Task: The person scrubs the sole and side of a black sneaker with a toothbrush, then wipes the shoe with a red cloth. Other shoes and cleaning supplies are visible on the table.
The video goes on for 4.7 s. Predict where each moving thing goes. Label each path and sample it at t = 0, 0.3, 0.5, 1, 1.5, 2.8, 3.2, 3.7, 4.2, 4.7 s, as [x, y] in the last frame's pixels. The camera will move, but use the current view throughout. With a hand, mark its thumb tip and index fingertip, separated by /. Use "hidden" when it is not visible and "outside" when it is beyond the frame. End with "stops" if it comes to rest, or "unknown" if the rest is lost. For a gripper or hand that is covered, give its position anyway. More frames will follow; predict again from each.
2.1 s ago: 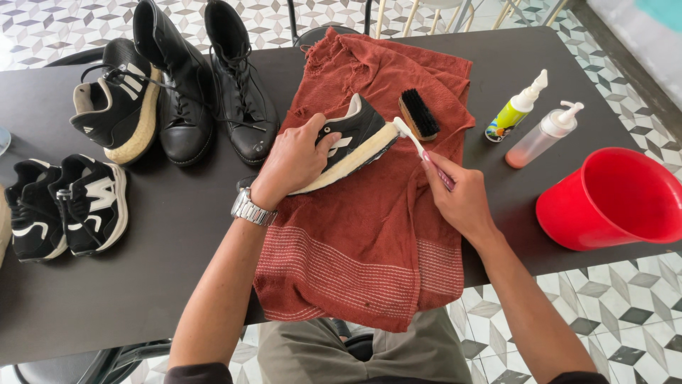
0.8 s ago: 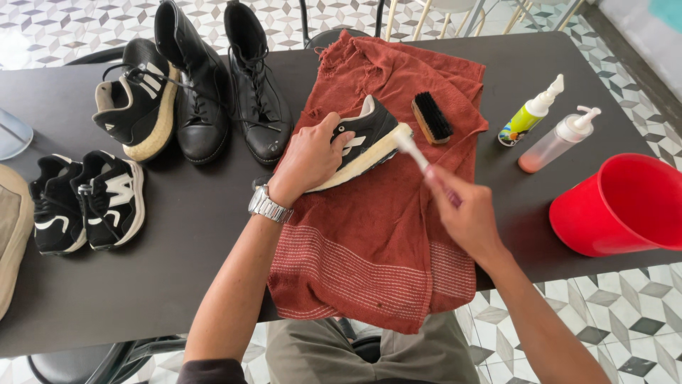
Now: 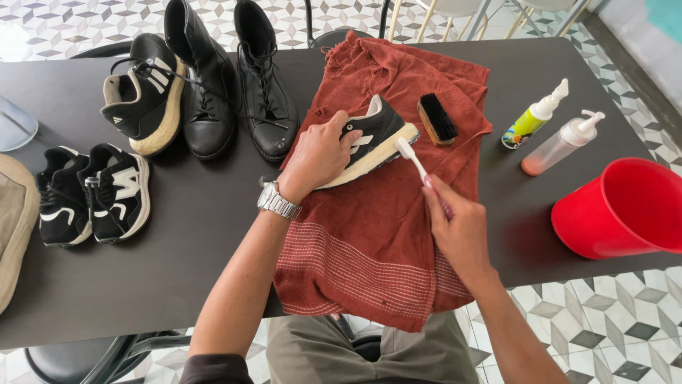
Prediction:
white and pink toothbrush: [426, 179] [425, 184] [420, 187] [388, 200] [426, 169] [438, 164] [442, 161] [439, 165] [403, 190] [429, 176]
right hand: [420, 196]/[418, 182] [421, 200]/[418, 188] [420, 199]/[419, 187] [392, 213]/[388, 202] [421, 185]/[420, 173] [439, 175]/[435, 165] [440, 174]/[438, 164] [436, 179]/[433, 168] [410, 198]/[407, 186] [422, 189]/[421, 177]

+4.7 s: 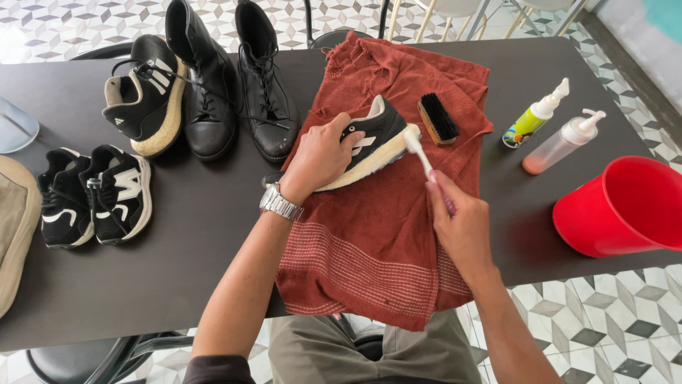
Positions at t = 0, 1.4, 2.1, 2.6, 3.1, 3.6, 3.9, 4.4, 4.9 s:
black sneaker with white stripes: [357, 147] [357, 146] [358, 146] [357, 150] [363, 156] [355, 149] [344, 141] [352, 144] [354, 145]
white and pink toothbrush: [432, 175] [395, 195] [393, 201] [392, 204] [434, 213] [427, 219] [411, 205] [405, 199] [421, 171]
left hand: [361, 134]/[348, 138] [360, 135]/[348, 139] [360, 135]/[348, 140] [361, 139]/[351, 142] [369, 144]/[360, 146] [362, 125]/[349, 133] [346, 117]/[335, 126] [358, 123]/[342, 134] [361, 126]/[347, 136]
right hand: [425, 188]/[424, 176] [395, 207]/[393, 194] [396, 212]/[392, 199] [391, 220]/[388, 208] [432, 224]/[431, 213] [430, 228]/[424, 219] [412, 217]/[405, 205] [409, 207]/[400, 197] [423, 179]/[414, 171]

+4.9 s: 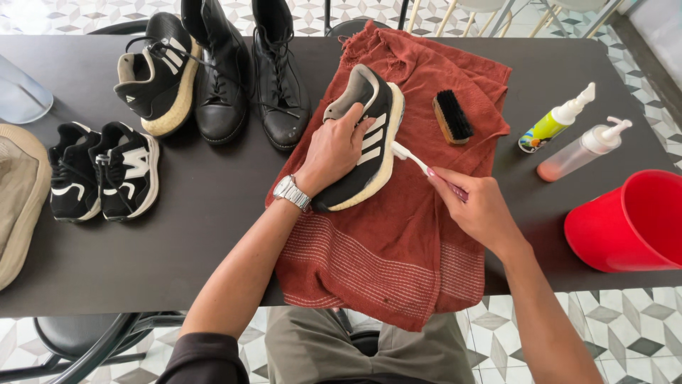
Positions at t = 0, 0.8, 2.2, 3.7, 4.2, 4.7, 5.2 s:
white and pink toothbrush: [429, 172] [406, 230] [416, 237] [392, 234] [369, 246] [405, 230] [416, 184]
left hand: [372, 121]/[356, 130] [375, 127]/[363, 134] [383, 133]/[369, 138] [365, 119]/[352, 127] [363, 119]/[350, 127] [363, 118]/[349, 128] [377, 127]/[365, 132]
right hand: [431, 180]/[423, 171] [403, 242]/[405, 226] [412, 252]/[414, 239] [394, 247]/[395, 228] [373, 259]/[371, 240] [409, 241]/[406, 225] [415, 192]/[413, 186]

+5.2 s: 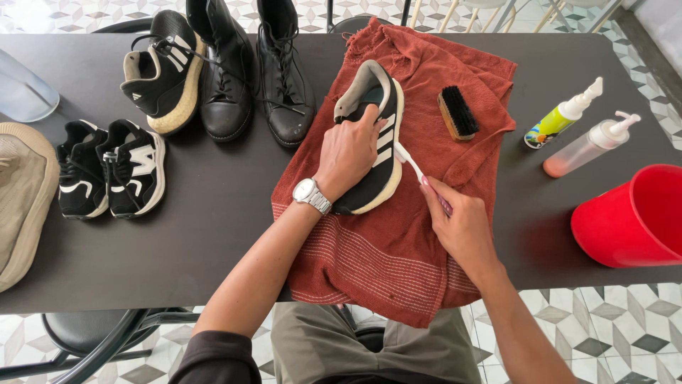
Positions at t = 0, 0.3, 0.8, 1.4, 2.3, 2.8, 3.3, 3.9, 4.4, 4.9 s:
black sneaker with white stripes: [375, 139] [374, 139] [376, 141] [376, 142] [377, 141] [380, 141] [385, 146] [400, 135] [372, 145] [384, 136]
white and pink toothbrush: [423, 179] [420, 159] [421, 198] [425, 216] [415, 156] [442, 129] [449, 133] [494, 116] [479, 118] [469, 121]
left hand: [384, 123]/[371, 128] [385, 123]/[374, 130] [388, 127]/[378, 132] [387, 127]/[379, 134] [386, 125]/[378, 130] [389, 127]/[378, 134] [366, 120]/[385, 113] [375, 119]/[363, 115] [378, 136]/[367, 129] [378, 154]/[350, 150]
right hand: [422, 187]/[420, 181] [418, 165]/[416, 162] [420, 204]/[417, 199] [426, 225]/[421, 218] [413, 166]/[409, 168] [436, 143]/[433, 143] [447, 142]/[443, 143] [494, 127]/[484, 124] [479, 129]/[474, 123] [470, 130]/[463, 125]

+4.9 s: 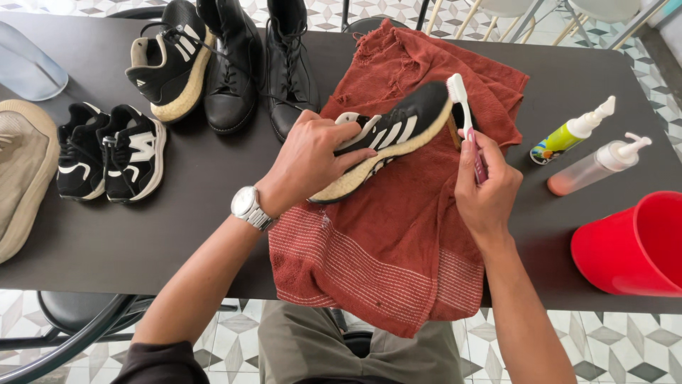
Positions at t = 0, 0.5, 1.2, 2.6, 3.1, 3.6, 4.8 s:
black sneaker with white stripes: [382, 141] [357, 127] [356, 138] [353, 134] [355, 132] stops
white and pink toothbrush: [470, 131] [419, 155] [374, 199] [349, 213] [388, 187] [378, 196] [361, 200]
left hand: [374, 158]/[346, 152] [325, 123]/[317, 140] [333, 133]/[313, 147] [329, 131]/[310, 149] [335, 130]/[308, 149] [334, 126]/[304, 147] [333, 126]/[302, 147]
right hand: [470, 141]/[463, 135] [420, 170]/[418, 157] [371, 213]/[369, 203] [345, 222]/[345, 209] [384, 198]/[386, 187] [376, 208]/[374, 197] [356, 213]/[355, 200]

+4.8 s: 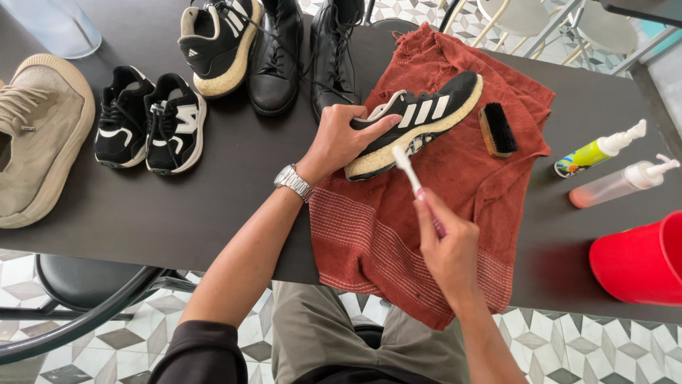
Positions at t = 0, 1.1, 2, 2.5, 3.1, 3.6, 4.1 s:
white and pink toothbrush: [419, 193] [415, 190] [399, 202] [394, 204] [428, 188] [454, 174] [510, 165]
left hand: [393, 119]/[357, 137] [393, 122]/[356, 140] [393, 120]/[359, 138] [393, 119]/[361, 137] [391, 117]/[362, 137] [391, 114]/[364, 136] [407, 124]/[373, 150]
right hand: [414, 205]/[411, 193] [409, 205]/[407, 194] [396, 212]/[396, 200] [395, 216]/[395, 201] [430, 197]/[424, 185] [452, 182]/[450, 172] [509, 174]/[511, 175]

